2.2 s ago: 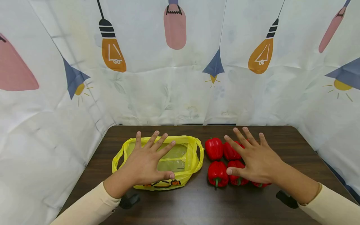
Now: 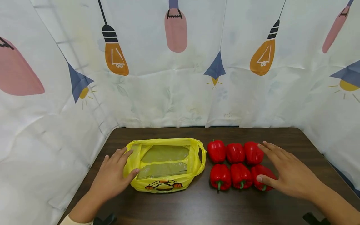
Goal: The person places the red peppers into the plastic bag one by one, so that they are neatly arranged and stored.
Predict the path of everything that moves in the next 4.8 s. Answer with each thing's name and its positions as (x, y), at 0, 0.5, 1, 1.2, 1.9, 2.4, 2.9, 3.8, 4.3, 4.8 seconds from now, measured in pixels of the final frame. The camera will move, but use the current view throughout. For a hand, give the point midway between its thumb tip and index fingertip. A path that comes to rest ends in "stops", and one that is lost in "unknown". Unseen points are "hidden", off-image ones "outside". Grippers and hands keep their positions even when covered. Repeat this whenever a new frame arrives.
left hand: (129, 162) (124, 164) (117, 165) (114, 166) (111, 175) (113, 170) (117, 170) (120, 173) stops
right hand: (255, 162) (257, 164) (259, 166) (260, 167) (261, 169) (261, 169) (261, 170) (259, 178) (261, 180) (263, 179)

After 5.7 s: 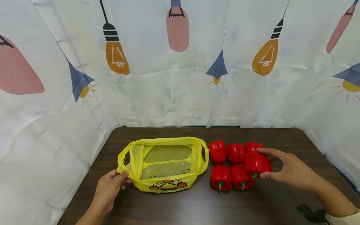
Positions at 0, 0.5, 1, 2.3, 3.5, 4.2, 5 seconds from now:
red bell pepper: (257, 164) (245, 159) (236, 157) (212, 156) (191, 158) (189, 165) (187, 169)
right hand: (256, 164) (244, 161) (234, 158) (210, 156) (187, 159) (181, 166) (187, 165)

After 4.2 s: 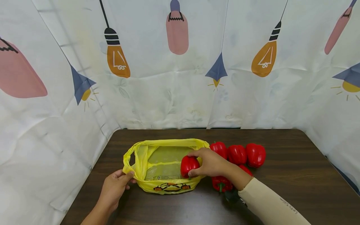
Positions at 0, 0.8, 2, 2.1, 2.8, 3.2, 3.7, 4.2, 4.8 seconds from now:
right hand: (181, 167) (187, 166) (225, 156) (229, 154) (246, 152) (251, 154) (252, 155) (252, 157) (254, 150)

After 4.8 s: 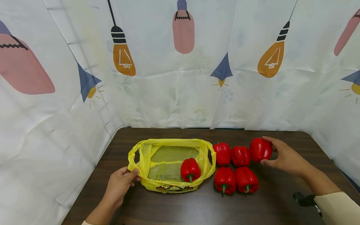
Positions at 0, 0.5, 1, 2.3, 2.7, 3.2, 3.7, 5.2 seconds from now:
red bell pepper: (260, 150) (257, 145) (246, 144) (216, 148) (208, 149) (198, 148) (197, 146) (193, 146)
right hand: (259, 151) (255, 147) (243, 145) (211, 149) (203, 150) (193, 149) (191, 146) (187, 146)

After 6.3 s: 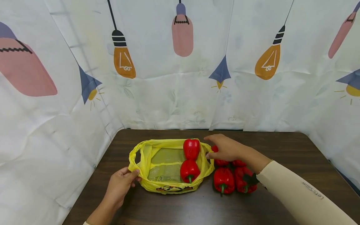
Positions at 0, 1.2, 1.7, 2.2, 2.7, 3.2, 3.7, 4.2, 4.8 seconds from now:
red bell pepper: (244, 179) (244, 179) (244, 179) (244, 179) (244, 180) (245, 180) (241, 168) (225, 164) (208, 161)
right hand: (200, 149) (225, 163) (236, 171) (240, 179) (241, 180) (242, 180) (240, 167) (223, 164) (205, 161)

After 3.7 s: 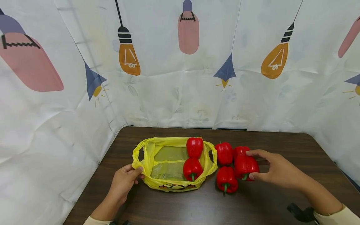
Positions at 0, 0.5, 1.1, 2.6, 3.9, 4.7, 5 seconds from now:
red bell pepper: (246, 167) (229, 163) (212, 160) (180, 162) (172, 166) (173, 168) (174, 169)
right hand: (244, 167) (227, 163) (209, 160) (175, 163) (166, 167) (172, 166) (178, 164)

